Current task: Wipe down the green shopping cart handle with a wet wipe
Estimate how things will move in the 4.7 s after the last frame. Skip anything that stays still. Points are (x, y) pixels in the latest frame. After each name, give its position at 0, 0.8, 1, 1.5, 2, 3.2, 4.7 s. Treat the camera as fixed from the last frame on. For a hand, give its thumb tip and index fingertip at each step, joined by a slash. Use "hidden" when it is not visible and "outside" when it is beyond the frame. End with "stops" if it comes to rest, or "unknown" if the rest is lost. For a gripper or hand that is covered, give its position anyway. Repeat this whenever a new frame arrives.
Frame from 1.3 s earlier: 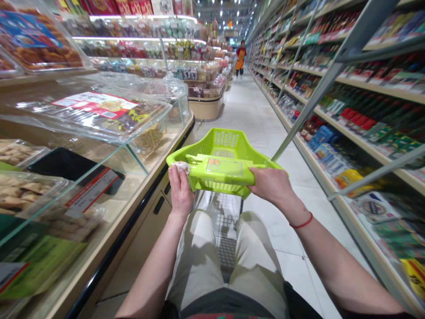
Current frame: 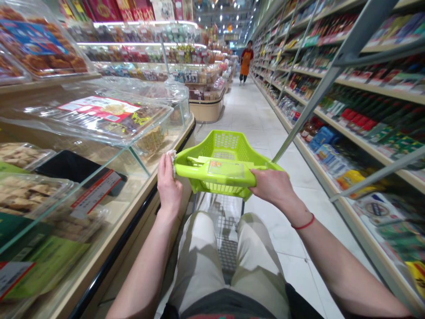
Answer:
white wet wipe: (171, 158) (224, 167) (208, 163) (246, 170) (223, 169) (225, 165) (192, 149)
left hand: (173, 177)/(170, 154) (218, 188)/(230, 168) (200, 181)/(208, 158) (248, 196)/(258, 175) (214, 187)/(226, 169) (218, 184)/(231, 164) (188, 166)/(197, 147)
right hand: (252, 184)/(254, 180) (252, 183)/(253, 179) (251, 183)/(251, 175) (251, 175)/(253, 179) (257, 186)/(260, 174) (246, 184)/(241, 174) (231, 171)/(233, 162)

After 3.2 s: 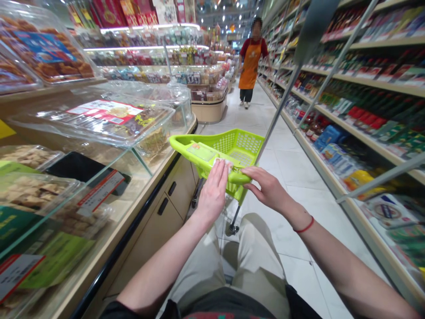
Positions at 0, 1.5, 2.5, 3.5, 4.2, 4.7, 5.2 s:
green shopping cart: (224, 158) (234, 161) (237, 166) stops
white wet wipe: (224, 165) (192, 150) (183, 152) (175, 149) (178, 152) (175, 150) (183, 160)
left hand: (218, 184)/(230, 164) (188, 166)/(197, 147) (186, 170)/(190, 150) (176, 166)/(179, 145) (181, 173)/(185, 152) (171, 168)/(173, 146) (185, 183)/(190, 159)
right hand: (246, 184)/(240, 173) (232, 171)/(234, 162) (211, 175)/(206, 160) (216, 177)/(208, 163) (216, 178)/(209, 165) stops

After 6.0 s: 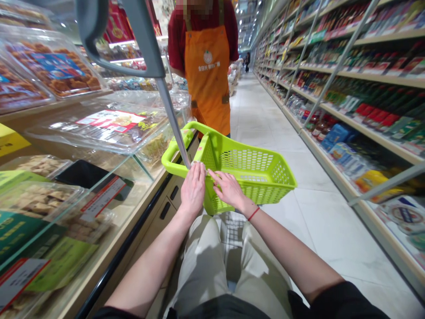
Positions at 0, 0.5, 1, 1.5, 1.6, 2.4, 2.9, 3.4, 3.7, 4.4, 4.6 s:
white wet wipe: (199, 165) (203, 164) (218, 173) (198, 167) (205, 168) (200, 167) (215, 173) (211, 170) (223, 174) (214, 170) (225, 174)
left hand: (199, 180)/(203, 164) (205, 178)/(207, 164) (215, 185)/(220, 171) (204, 180)/(205, 165) (210, 182)/(212, 168) (202, 178)/(202, 166) (209, 183)/(213, 171) (211, 181)/(212, 169) (221, 185)/(224, 173) (212, 181)/(214, 168) (224, 185)/(226, 173)
right hand: (216, 186)/(209, 171) (229, 183)/(228, 173) (227, 183)/(227, 176) (226, 184)/(227, 178) (226, 184)/(227, 178) (226, 182)/(227, 177) (226, 182)/(227, 177) (226, 182)/(227, 178) (227, 183)/(227, 177) (244, 185)/(249, 182) (244, 184)/(249, 182)

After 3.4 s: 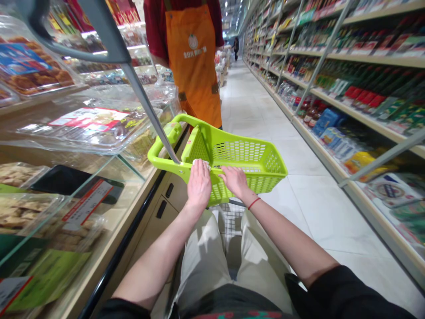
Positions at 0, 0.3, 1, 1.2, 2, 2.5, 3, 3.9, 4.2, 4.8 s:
white wet wipe: (204, 164) (217, 168) (206, 164) (218, 167) (198, 164) (214, 167) (196, 163) (192, 162) (207, 164) (193, 161)
left hand: (205, 176)/(205, 163) (215, 179)/(217, 166) (206, 175)/(206, 163) (218, 178)/(219, 166) (197, 174)/(198, 161) (209, 178)/(213, 165) (195, 174)/(197, 160) (188, 171)/(190, 158) (209, 176)/(210, 164) (191, 170)/(193, 158)
right hand: (220, 175)/(221, 171) (222, 176)/(221, 170) (239, 176)/(243, 173) stops

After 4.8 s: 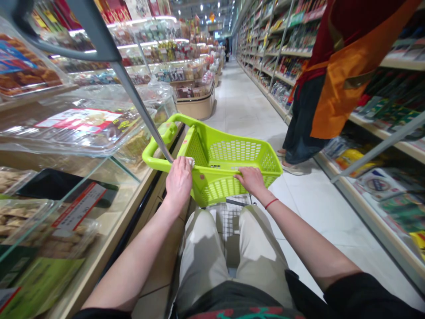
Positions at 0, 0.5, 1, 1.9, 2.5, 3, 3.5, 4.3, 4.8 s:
white wet wipe: (189, 161) (208, 165) (192, 163) (212, 167) (190, 162) (209, 166) (194, 163) (188, 162) (210, 165)
left hand: (187, 170)/(189, 158) (210, 176)/(212, 163) (189, 172)/(191, 160) (209, 175)/(213, 164) (187, 174)/(190, 160) (204, 176)/(208, 164) (193, 171)/(193, 160) (184, 171)/(186, 158) (210, 178)/(214, 165)

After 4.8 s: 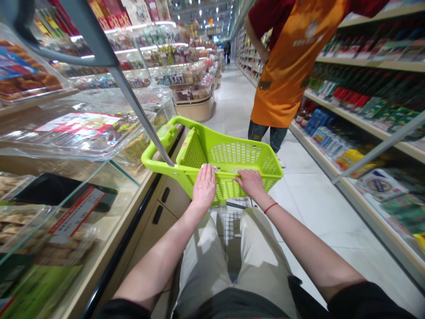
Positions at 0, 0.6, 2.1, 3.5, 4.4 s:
white wet wipe: (210, 167) (187, 164) (222, 170) (201, 166) (226, 170)
left hand: (210, 180)/(214, 167) (183, 174)/(186, 161) (221, 181)/(223, 169) (199, 176)/(201, 164) (221, 182)/(225, 170)
right hand: (235, 177)/(239, 176) (239, 181)/(242, 171) (238, 179)/(246, 177) (240, 183)/(247, 179) (244, 179)/(249, 176)

